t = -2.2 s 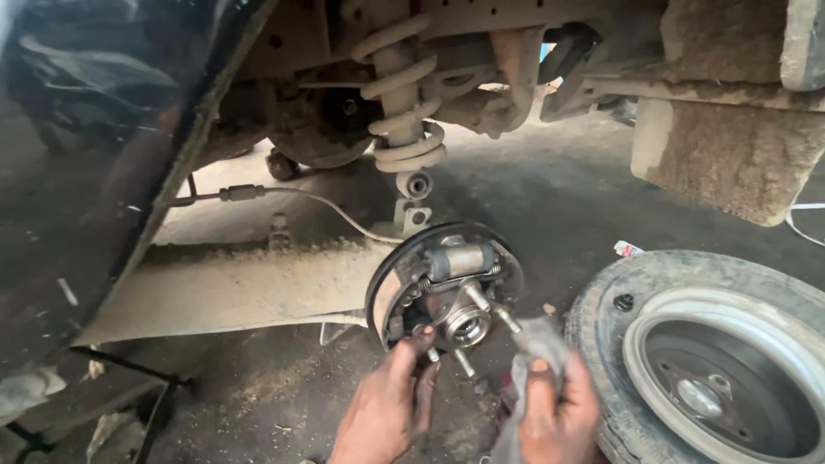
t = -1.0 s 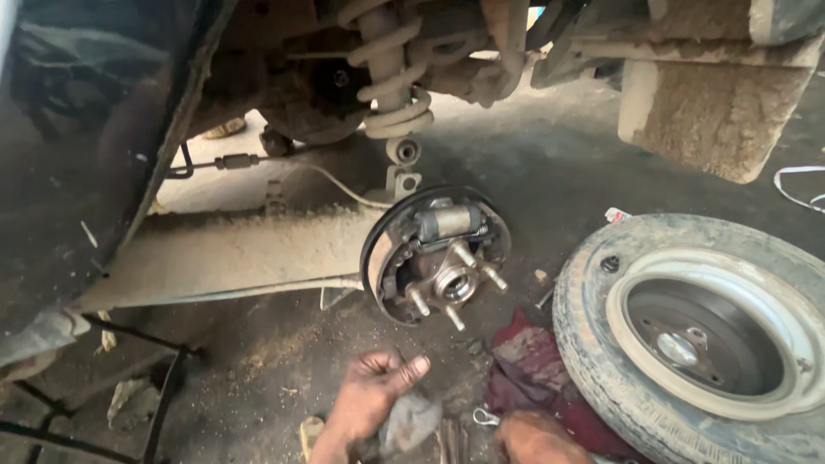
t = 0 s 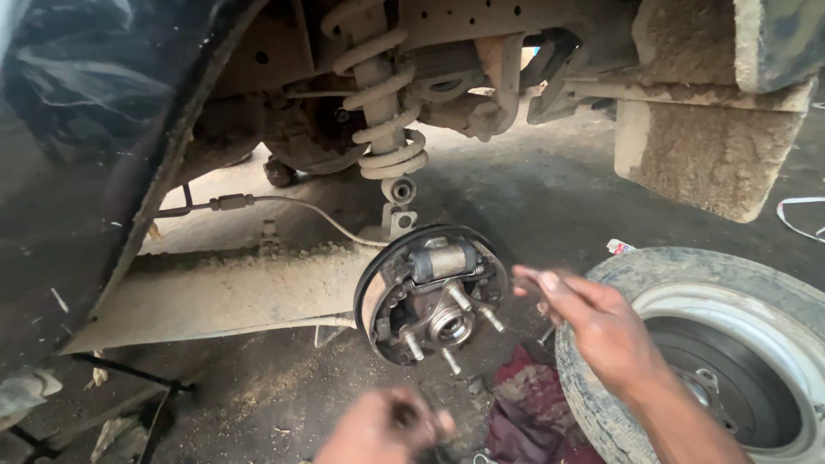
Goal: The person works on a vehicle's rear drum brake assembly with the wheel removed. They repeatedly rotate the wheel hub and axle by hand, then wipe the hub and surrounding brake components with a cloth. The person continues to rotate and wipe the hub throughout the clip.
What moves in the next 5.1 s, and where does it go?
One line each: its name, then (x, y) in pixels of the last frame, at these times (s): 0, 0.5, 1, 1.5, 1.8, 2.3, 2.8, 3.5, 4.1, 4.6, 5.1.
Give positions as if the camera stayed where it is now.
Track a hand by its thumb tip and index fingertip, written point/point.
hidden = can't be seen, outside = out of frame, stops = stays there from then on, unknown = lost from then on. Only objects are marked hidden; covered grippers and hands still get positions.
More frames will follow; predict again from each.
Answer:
wheel hub with studs: (450, 324) (449, 316) (446, 318) (421, 324) (423, 319) (416, 329) (416, 324) (427, 330) (422, 331) (414, 330) (412, 331)
left hand: (439, 424)/(417, 426) (435, 362)/(427, 340) (449, 377)/(441, 360) (449, 378)/(444, 364) (452, 380)/(444, 366) (453, 380)/(445, 362) (445, 375)/(439, 359) (443, 372)/(434, 362) stops
right hand: (549, 292)/(528, 276) (502, 294)/(495, 281) (489, 297)/(487, 275) (443, 307)/(448, 297) (436, 319)/(441, 304) (437, 310)/(446, 304) (448, 301)/(449, 295) (471, 292)/(468, 278) (453, 305)/(456, 296) (447, 312)/(441, 301) (451, 315)/(430, 300)

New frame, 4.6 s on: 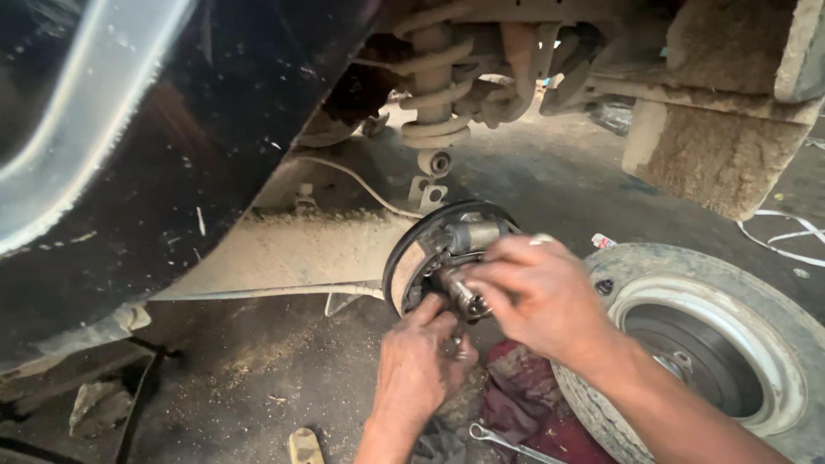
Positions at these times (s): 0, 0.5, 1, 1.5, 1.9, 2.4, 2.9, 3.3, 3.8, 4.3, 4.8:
right hand: (482, 285)/(477, 274) (484, 289)/(465, 274) (511, 292)/(487, 273) (505, 293)/(485, 276) (512, 298)/(484, 276) (519, 290)/(496, 270) (513, 287)/(488, 265) (537, 267)/(526, 259) (501, 283)/(498, 262) (477, 284)/(484, 266) (498, 279)/(498, 266)

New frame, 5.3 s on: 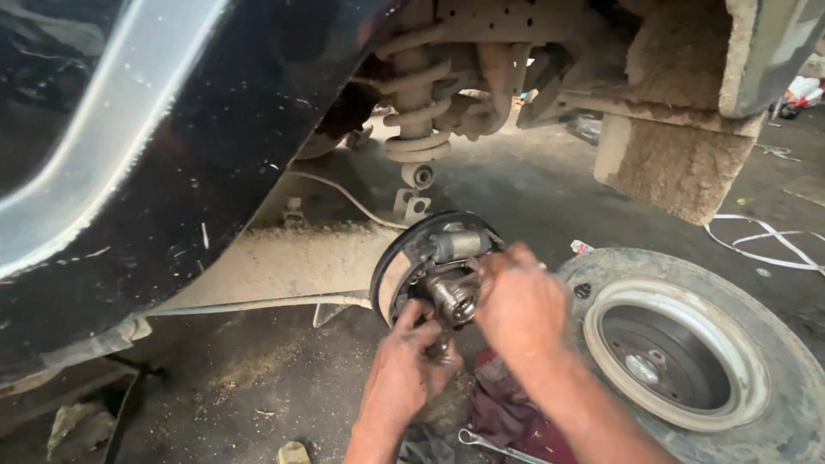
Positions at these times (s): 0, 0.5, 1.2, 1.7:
grey cloth: (424, 449) (424, 449) (424, 449) outside
left hand: (453, 356)/(443, 343) (451, 334)/(437, 311) (425, 332)/(429, 296) outside/(420, 442)
right hand: (470, 291)/(461, 283) (481, 273)/(477, 262) (497, 376)/(490, 367) outside

